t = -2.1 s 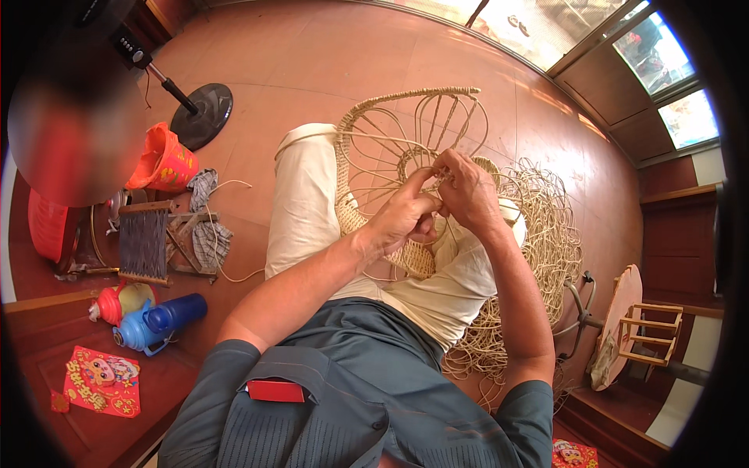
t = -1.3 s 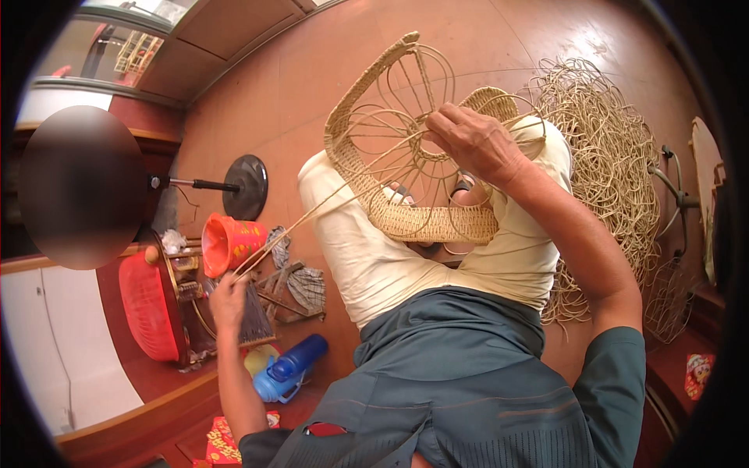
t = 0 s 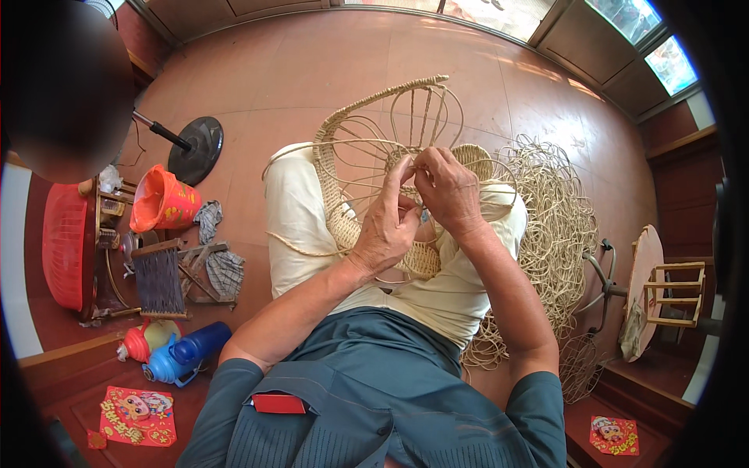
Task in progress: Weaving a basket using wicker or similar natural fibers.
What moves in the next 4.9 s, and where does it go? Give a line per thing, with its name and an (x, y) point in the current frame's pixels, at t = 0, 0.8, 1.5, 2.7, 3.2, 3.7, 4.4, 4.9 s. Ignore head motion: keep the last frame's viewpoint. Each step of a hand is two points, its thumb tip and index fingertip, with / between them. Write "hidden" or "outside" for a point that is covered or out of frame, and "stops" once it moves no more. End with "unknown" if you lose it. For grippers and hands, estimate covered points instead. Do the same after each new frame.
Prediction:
long twisted fiber strand: (322, 143) (354, 207) (193, 179) (324, 137) (362, 206) (198, 192) (329, 145) (413, 130)
left hand: (418, 209)/(405, 157) (309, 224)/(313, 207) (40, 197)/(35, 200) (422, 203)/(403, 154) (337, 211)/(338, 203) (50, 225)/(55, 232) (380, 167)/(386, 145) (411, 113)/(401, 108)
right hand: (422, 167)/(423, 163) (411, 173)/(417, 163) (408, 161)/(418, 159) (425, 170)/(421, 155) (414, 172)/(419, 161) (404, 170)/(414, 164) (410, 168)/(417, 167) (411, 167)/(418, 163)

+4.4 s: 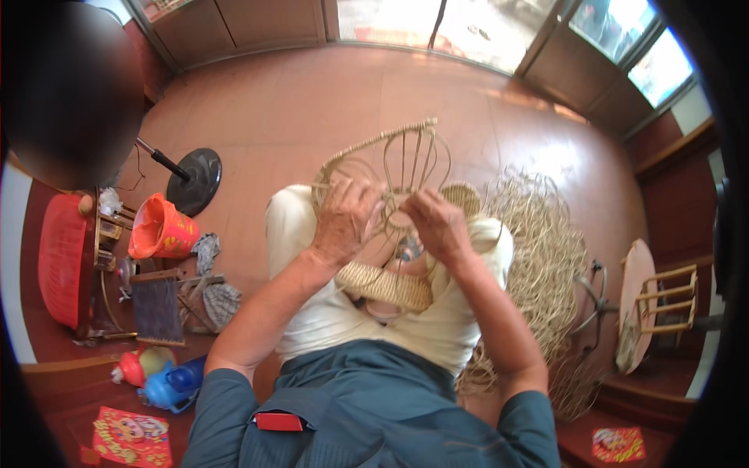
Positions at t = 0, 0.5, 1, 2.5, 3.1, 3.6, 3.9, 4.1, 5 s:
long twisted fiber strand: (328, 186) (406, 170) (413, 166) (428, 168) (424, 170) (428, 172) (426, 170) (428, 170) (423, 179)
left hand: (375, 206)/(381, 185) (404, 155)/(394, 150) (419, 120)/(408, 118) (420, 137)/(410, 128) (414, 135)/(405, 127) (424, 134)/(411, 129) stops
right hand: (404, 207)/(410, 205) (405, 206)/(412, 201) (418, 209)/(423, 200) (444, 145)/(442, 150) (439, 142)/(437, 150) (444, 137)/(448, 127) (439, 134)/(433, 125) (440, 135)/(432, 126) (427, 139)/(431, 130)

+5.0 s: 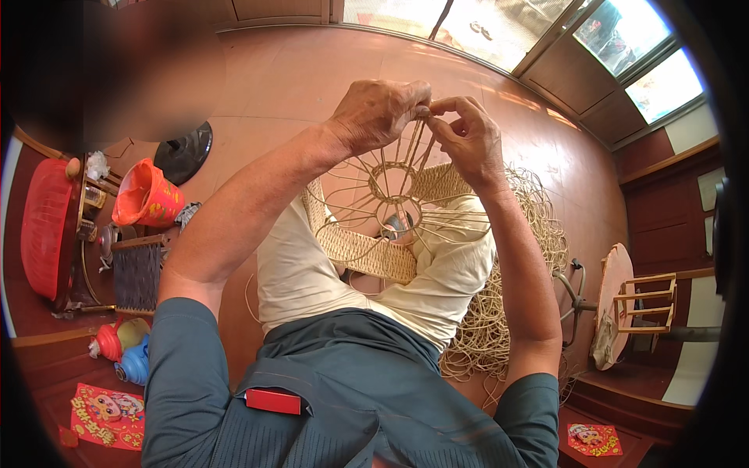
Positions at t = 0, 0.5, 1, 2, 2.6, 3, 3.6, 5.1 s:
long twisted fiber strand: (421, 154) (422, 153) (429, 154) (445, 159) (441, 155) (440, 151) (440, 155) (437, 144)
left hand: (429, 112)/(418, 104) (429, 109)/(420, 102) (425, 142)/(418, 134) (438, 134)/(432, 131) (431, 163)/(442, 143) (427, 163)/(440, 143) (429, 160)/(434, 143) (429, 144)/(450, 130)
right hand: (429, 117)/(433, 111) (426, 115)/(434, 109) (432, 161)/(452, 147) (453, 166)/(454, 146) (450, 162)/(452, 148) (448, 160)/(448, 149) (441, 162)/(452, 148) (441, 151)/(452, 134)

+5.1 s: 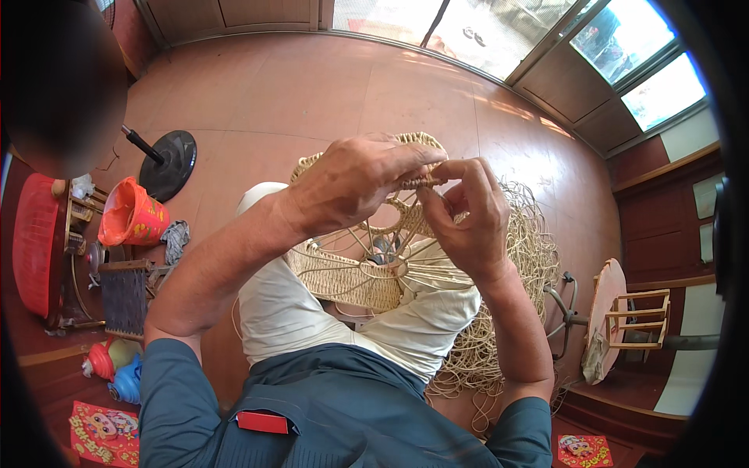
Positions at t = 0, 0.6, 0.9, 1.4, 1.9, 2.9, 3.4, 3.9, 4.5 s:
partly woven wire-frame basket: (382, 225) (361, 207) (361, 206) (358, 210) (360, 205) (378, 216) (380, 206) stops
long twisted fiber strand: (421, 183) (361, 160) (356, 159) (377, 136) (399, 194) (395, 178) (391, 186) (385, 200) (385, 198)
left hand: (412, 183)/(436, 167) (405, 187)/(421, 182) (400, 181)/(410, 174) (402, 190)/(407, 182) (400, 218)/(398, 210) (383, 197)/(387, 193) (361, 233)/(377, 211) (364, 231)/(379, 221) (369, 230)/(380, 217)
right hand: (425, 189)/(438, 171) (417, 181)/(419, 174) (418, 183)/(418, 173) (417, 183)/(417, 176) (416, 179)/(416, 173) (407, 145)/(408, 138) (380, 266)/(381, 246) (373, 264)/(381, 222) (360, 253)/(356, 245)

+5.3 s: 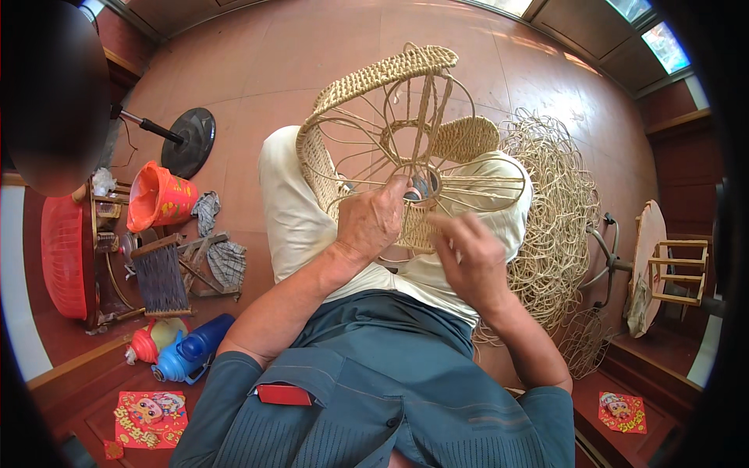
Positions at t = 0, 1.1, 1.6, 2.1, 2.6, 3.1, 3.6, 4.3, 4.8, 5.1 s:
long twisted fiber strand: (418, 146) hidden hidden (207, 103) (392, 376) (425, 332) (200, 112) (320, 239) (300, 210) (305, 211)
right hand: (438, 238)/(431, 220) (421, 131)/(426, 130) (424, 132)/(425, 128) (421, 142)/(412, 131) (434, 141)/(417, 131) (432, 147)/(423, 134) (408, 140)/(420, 127) (414, 143)/(413, 138) (424, 143)/(421, 134) (430, 143)/(424, 133)

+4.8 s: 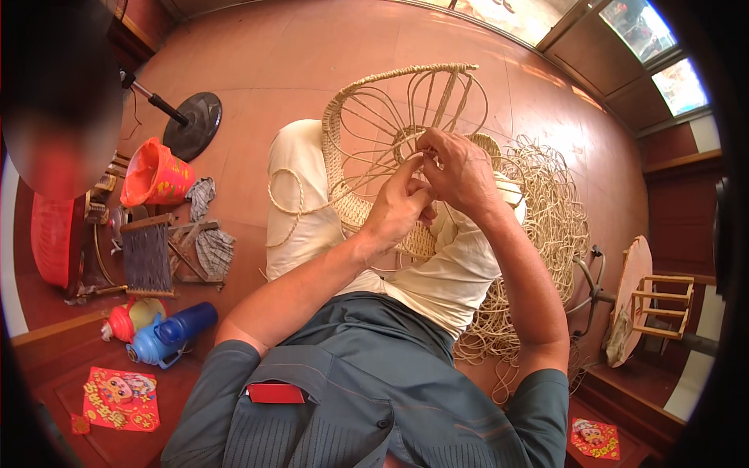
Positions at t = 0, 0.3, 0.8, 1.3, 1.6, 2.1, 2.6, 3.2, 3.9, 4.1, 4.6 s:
long twisted fiber strand: (298, 205) (303, 206) (269, 139) (147, 89) (240, 149) (335, 152) (322, 162) (319, 164) (319, 159) (362, 150) (216, 152)
left hand: (433, 186)/(430, 164) (422, 176)/(423, 192) (173, 131)/(183, 152) unknown
right hand: (429, 155)/(427, 146) (434, 156)/(429, 146) (418, 153)/(427, 145) (408, 140)/(415, 136) (421, 147)/(423, 142) (427, 155)/(424, 148) (433, 159)/(425, 149) (428, 155)/(424, 146) (418, 158)/(424, 148) (413, 155)/(422, 146) (409, 152)/(419, 150)

